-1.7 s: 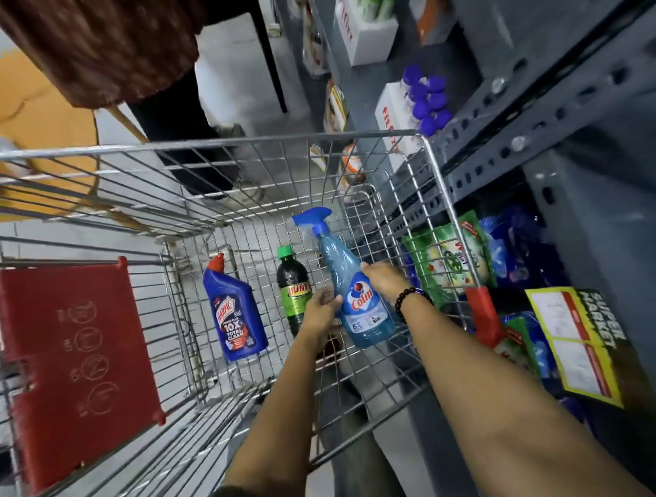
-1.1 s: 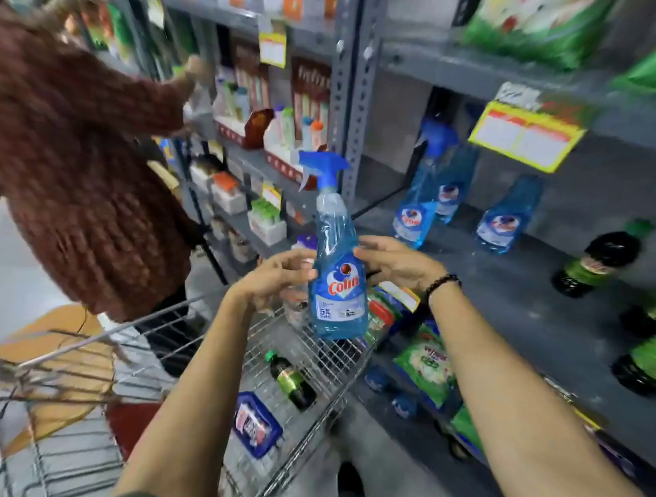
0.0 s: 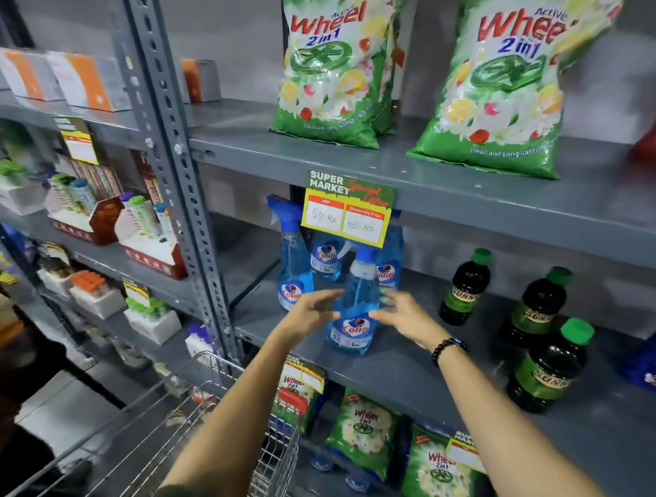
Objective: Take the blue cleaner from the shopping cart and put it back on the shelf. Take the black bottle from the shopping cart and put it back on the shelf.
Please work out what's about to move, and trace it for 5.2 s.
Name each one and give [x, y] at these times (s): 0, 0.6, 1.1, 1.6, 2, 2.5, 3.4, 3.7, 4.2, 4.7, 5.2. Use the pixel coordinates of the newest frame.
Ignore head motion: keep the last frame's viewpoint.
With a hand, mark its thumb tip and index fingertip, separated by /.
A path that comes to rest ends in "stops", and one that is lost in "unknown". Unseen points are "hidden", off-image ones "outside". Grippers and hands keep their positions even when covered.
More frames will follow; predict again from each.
blue Colin spray bottle: [357, 305] [371, 290] stops
black Sunny bottle with green cap: outside outside outside outside outside [142, 460] [422, 377] [517, 392] [466, 341] [465, 334] [465, 334]
left hand: [337, 318]/[340, 292] [321, 341]/[313, 322] outside outside outside [118, 486]/[125, 464] [390, 395]/[400, 332] [480, 403]/[493, 365] [447, 353]/[451, 323] [426, 359]/[423, 333] outside/[187, 479]
right hand: [370, 316]/[370, 294] [370, 325]/[384, 311] [198, 465]/[207, 475] [205, 484]/[225, 489] outside [153, 440]/[150, 440] [469, 394]/[428, 329] [550, 407]/[527, 373] [483, 349]/[480, 327] [479, 356]/[481, 343] [250, 446]/[244, 459]

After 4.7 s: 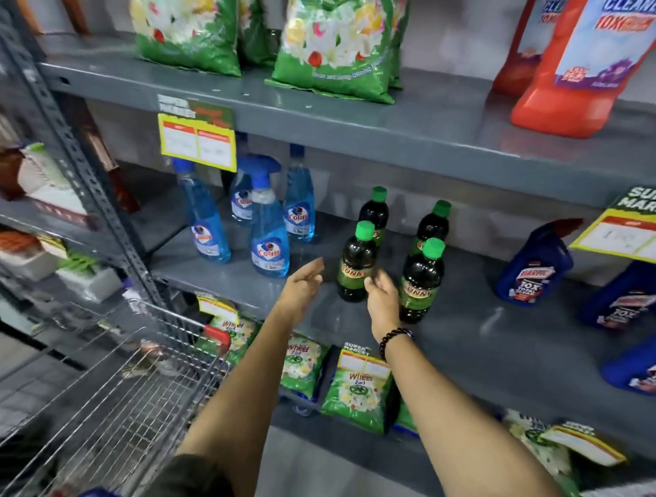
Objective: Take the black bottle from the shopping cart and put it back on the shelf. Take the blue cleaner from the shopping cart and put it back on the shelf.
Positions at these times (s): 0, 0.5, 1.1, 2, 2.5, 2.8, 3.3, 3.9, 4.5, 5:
dark blue Harpic bottle: [97, 492] [97, 492] [97, 492] [32, 480] [51, 294] [218, 243] [476, 322] [546, 319] [543, 314] [540, 315]
dark blue Harpic bottle: [633, 369] [633, 369] [633, 369] [633, 369] [633, 369] [633, 369] [633, 369] [633, 369] [633, 369] outside
left hand: [318, 284]/[320, 264] [87, 413]/[94, 395] outside outside/[19, 496] outside [139, 274]/[161, 200] [447, 329]/[463, 295] [521, 324]/[523, 301] [551, 368]/[503, 327] [561, 362]/[494, 328]
right hand: [365, 280]/[373, 270] [149, 362]/[138, 371] [70, 483]/[82, 495] [42, 456]/[52, 455] [49, 285]/[69, 267] [213, 264]/[240, 192] [517, 342]/[510, 309] [581, 333]/[575, 311] [604, 384]/[620, 380] [602, 363]/outside

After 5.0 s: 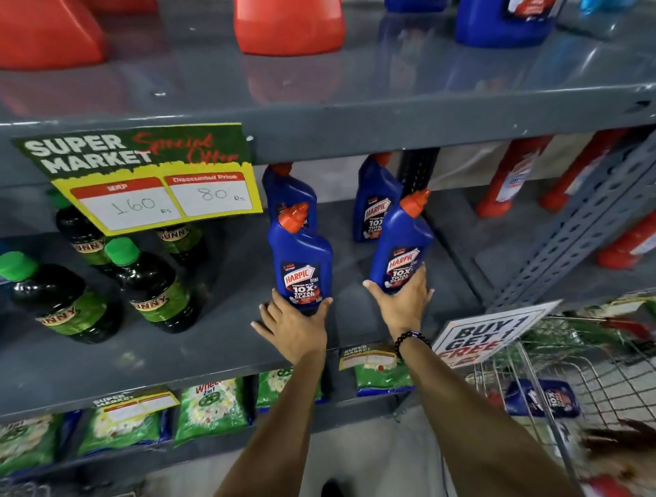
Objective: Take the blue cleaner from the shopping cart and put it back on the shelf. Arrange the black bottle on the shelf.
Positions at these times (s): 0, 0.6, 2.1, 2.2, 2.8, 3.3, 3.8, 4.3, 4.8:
left hand: [331, 298]/[273, 292] [331, 295]/[276, 289] [322, 310]/[265, 293] [313, 319]/[258, 298] [99, 373]/[61, 355] [108, 341]/[74, 323] [92, 334]/[72, 324] [91, 335]/[71, 323] [98, 336]/[75, 323]
right hand: [363, 280]/[420, 262] [364, 282]/[415, 263] [370, 299]/[429, 280] [365, 306]/[424, 290] [168, 352]/[216, 317] [145, 331]/[183, 311] [152, 327]/[191, 304] [158, 327]/[195, 298] [159, 328]/[194, 296]

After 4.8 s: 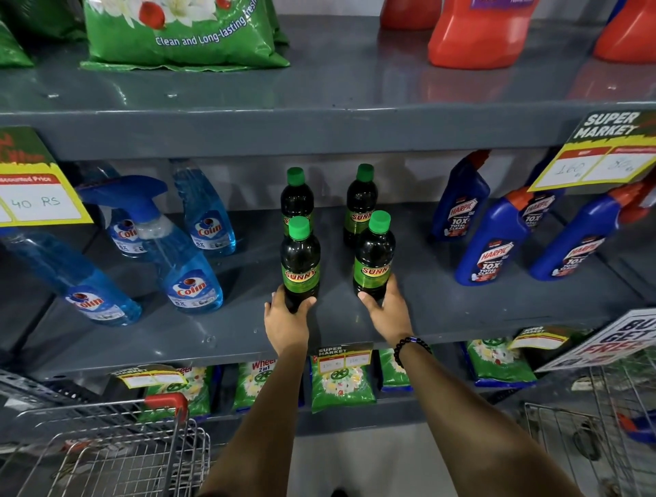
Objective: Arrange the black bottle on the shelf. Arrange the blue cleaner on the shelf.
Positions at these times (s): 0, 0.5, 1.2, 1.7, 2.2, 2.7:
blue Colin spray bottle: [180, 261] [180, 261] [203, 263] stops
left hand: [312, 296]/[285, 285] [283, 332]/[245, 309] [145, 325]/[81, 320] [137, 313]/[91, 313] stops
right hand: [360, 294]/[381, 270] [344, 322]/[388, 298] [202, 315]/[225, 291] [208, 315]/[217, 293] stops

